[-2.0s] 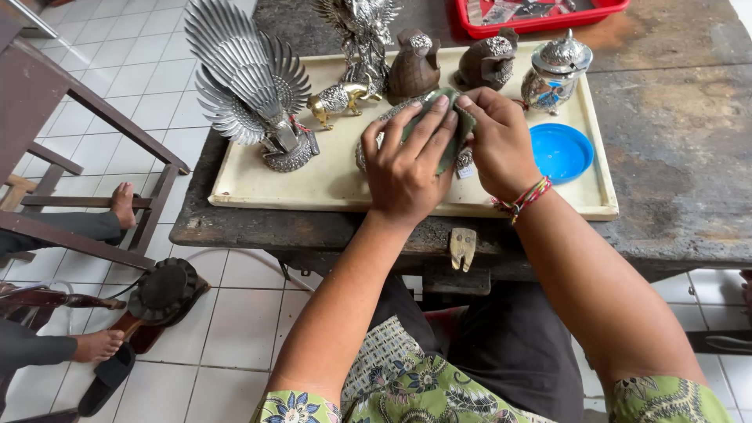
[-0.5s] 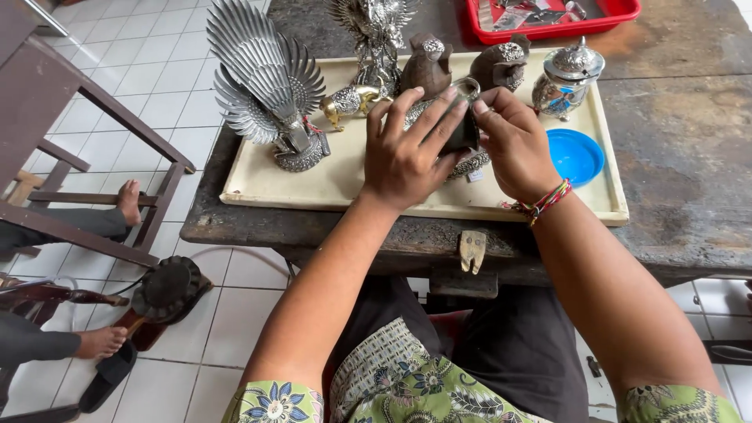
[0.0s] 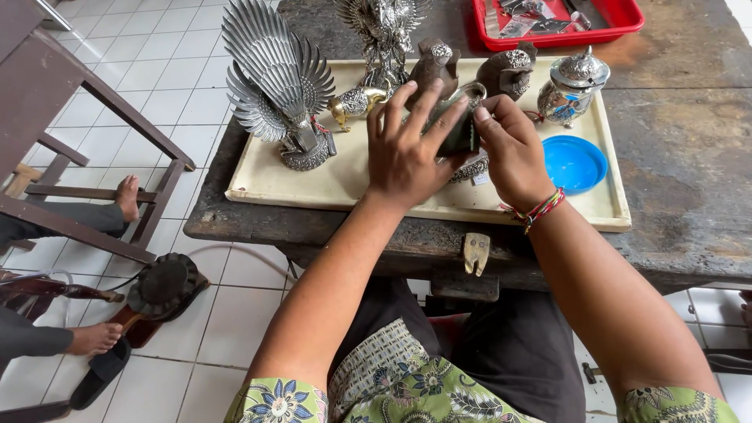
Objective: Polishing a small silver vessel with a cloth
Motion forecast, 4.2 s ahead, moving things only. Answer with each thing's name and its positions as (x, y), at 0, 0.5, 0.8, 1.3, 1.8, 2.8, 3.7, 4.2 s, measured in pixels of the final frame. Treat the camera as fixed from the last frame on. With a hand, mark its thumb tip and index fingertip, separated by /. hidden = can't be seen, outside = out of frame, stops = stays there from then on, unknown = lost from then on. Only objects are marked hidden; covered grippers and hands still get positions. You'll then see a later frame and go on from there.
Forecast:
small ornate silver pot with curved handle: (452, 115) (460, 115) (456, 118) (451, 117) (453, 117) (452, 129) (447, 130) (433, 139)
green polishing cloth: (458, 132) (441, 129) (452, 124) (466, 122) (473, 124) (461, 129) (426, 126) (433, 114)
left hand: (472, 145)/(465, 99) (465, 142)/(430, 89) (472, 154)/(446, 134) (476, 147)/(465, 94) (472, 153)/(474, 95) (466, 158)/(447, 99) (441, 152)/(428, 133) (454, 142)/(428, 144)
right hand: (481, 112)/(471, 119) (494, 105)/(482, 115) (489, 107)/(479, 123) (495, 108)/(481, 121) (506, 105)/(492, 118) (456, 136)/(480, 117) (426, 157)/(429, 129) (433, 145)/(441, 93)

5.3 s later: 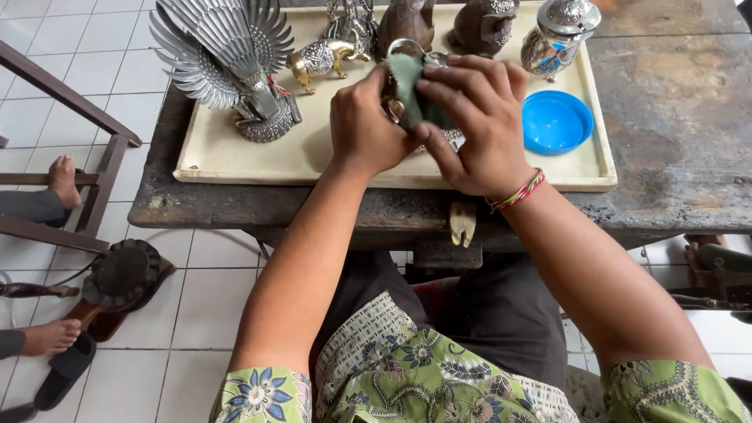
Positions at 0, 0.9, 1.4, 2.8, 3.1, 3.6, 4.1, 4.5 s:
small ornate silver pot with curved handle: (411, 100) (422, 110) (420, 111) (417, 116) (407, 106) (414, 85) (416, 106) (417, 99)
green polishing cloth: (414, 92) (429, 86) (420, 100) (414, 90) (406, 84) (401, 86) (417, 70) (415, 63)
left hand: (430, 107)/(406, 86) (450, 111)/(427, 81) (432, 122)/(420, 89) (453, 123)/(411, 106) (431, 105)/(404, 96) (413, 99)/(402, 67) (435, 106)/(400, 114) (423, 98)/(407, 101)
right hand: (418, 128)/(417, 86) (436, 102)/(432, 77) (436, 118)/(424, 79) (430, 112)/(420, 64) (422, 115)/(415, 58) (416, 134)/(408, 74) (423, 99)/(427, 43) (422, 98)/(423, 38)

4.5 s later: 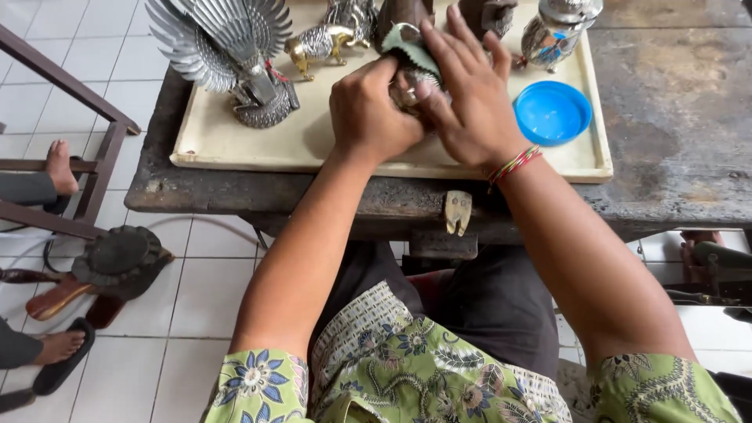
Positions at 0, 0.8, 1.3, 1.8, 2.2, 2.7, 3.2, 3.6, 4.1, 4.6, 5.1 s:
small ornate silver pot with curved handle: (414, 86) (400, 65) (410, 80) (403, 57) (403, 58) (400, 89) (393, 61) (379, 69) (404, 74) (411, 65) (432, 84)
green polishing cloth: (411, 49) (389, 67) (410, 48) (386, 58) (384, 59) (393, 54) (382, 57) (389, 42) (442, 49) (450, 47) (471, 69)
left hand: (420, 84)/(404, 88) (412, 86)/(384, 37) (426, 85)/(403, 76) (417, 77)/(384, 43) (410, 75)/(384, 62) (431, 88)/(399, 81) (409, 76)/(383, 61) (405, 78)/(382, 65) (435, 100)/(398, 41) (429, 94)/(390, 26) (431, 111)/(429, 46)
right hand: (418, 84)/(420, 23) (411, 125)/(402, 64) (420, 80)/(419, 22) (402, 123)/(397, 51) (409, 117)/(392, 55) (415, 84)/(410, 24) (406, 118)/(394, 54) (409, 98)/(409, 30) (461, 63)/(463, 57) (449, 73)/(448, 65) (453, 72)/(456, 97)

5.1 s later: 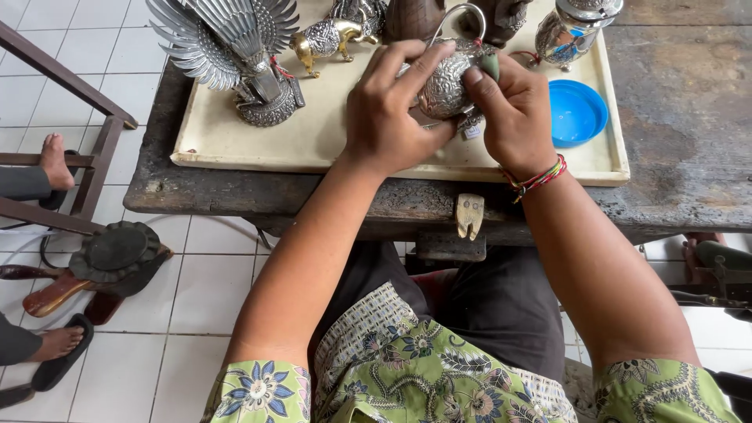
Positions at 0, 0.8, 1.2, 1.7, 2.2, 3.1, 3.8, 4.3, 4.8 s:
small ornate silver pot with curved handle: (447, 82) (433, 70) (429, 69) (421, 69) (430, 76) (411, 70) (421, 72) (436, 82) (444, 93)
green polishing cloth: (489, 67) (484, 56) (472, 68) (476, 79) (467, 83) (450, 91) (470, 90) (488, 78) (494, 69)
left hand: (444, 111)/(446, 42) (439, 100)/(408, 52) (443, 89)/(409, 51) (436, 86)/(400, 51) (453, 103)/(415, 55) (423, 77)/(393, 57) (430, 91)/(398, 59) (453, 104)/(411, 55) (460, 137)/(444, 42)
right hand: (469, 70)/(471, 96) (460, 78)/(466, 70) (474, 69)/(480, 98) (479, 80)/(470, 77) (466, 78)/(475, 100) (440, 110)/(447, 115) (445, 130)/(436, 107) (464, 97)/(458, 92) (471, 85)/(469, 56)

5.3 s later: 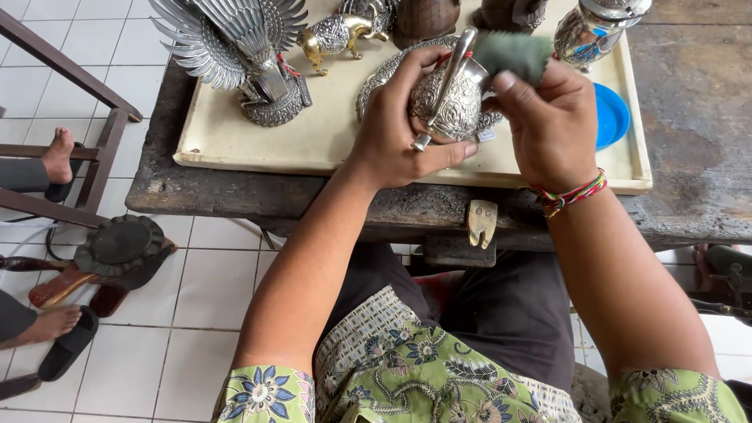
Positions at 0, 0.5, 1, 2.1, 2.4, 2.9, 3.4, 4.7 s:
small ornate silver pot with curved handle: (450, 100) (436, 96) (433, 98) (442, 96) (442, 97) (441, 102) (445, 98) (452, 105)
green polishing cloth: (512, 55) (470, 91) (462, 81) (469, 87) (471, 79) (462, 82) (467, 88) (502, 88)
left hand: (473, 150)/(449, 55) (461, 140)/(443, 19) (449, 132)/(417, 15) (456, 117)/(420, 25) (459, 123)/(422, 24) (452, 123)/(424, 27) (459, 121)/(431, 25) (458, 137)/(447, 41)
right hand: (498, 81)/(494, 67) (487, 107)/(462, 65) (478, 110)/(455, 67) (490, 89)/(487, 93) (479, 114)/(487, 77) (479, 94)/(498, 42) (484, 93)/(522, 44) (521, 62)/(541, 13)

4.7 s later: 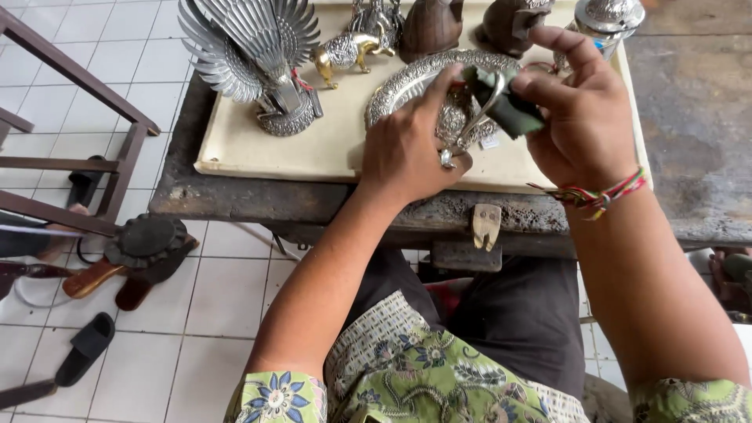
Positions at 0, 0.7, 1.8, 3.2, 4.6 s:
green polishing cloth: (503, 103) (480, 129) (482, 125) (489, 110) (503, 104)
left hand: (462, 150)/(450, 61) (469, 150)/(460, 62) (489, 143)/(460, 70) (472, 146)/(458, 82) (471, 149)/(444, 60)
right hand: (520, 80)/(538, 34) (494, 139)/(510, 90) (490, 148)/(521, 81) (497, 129)/(516, 80) (536, 87)/(552, 37)

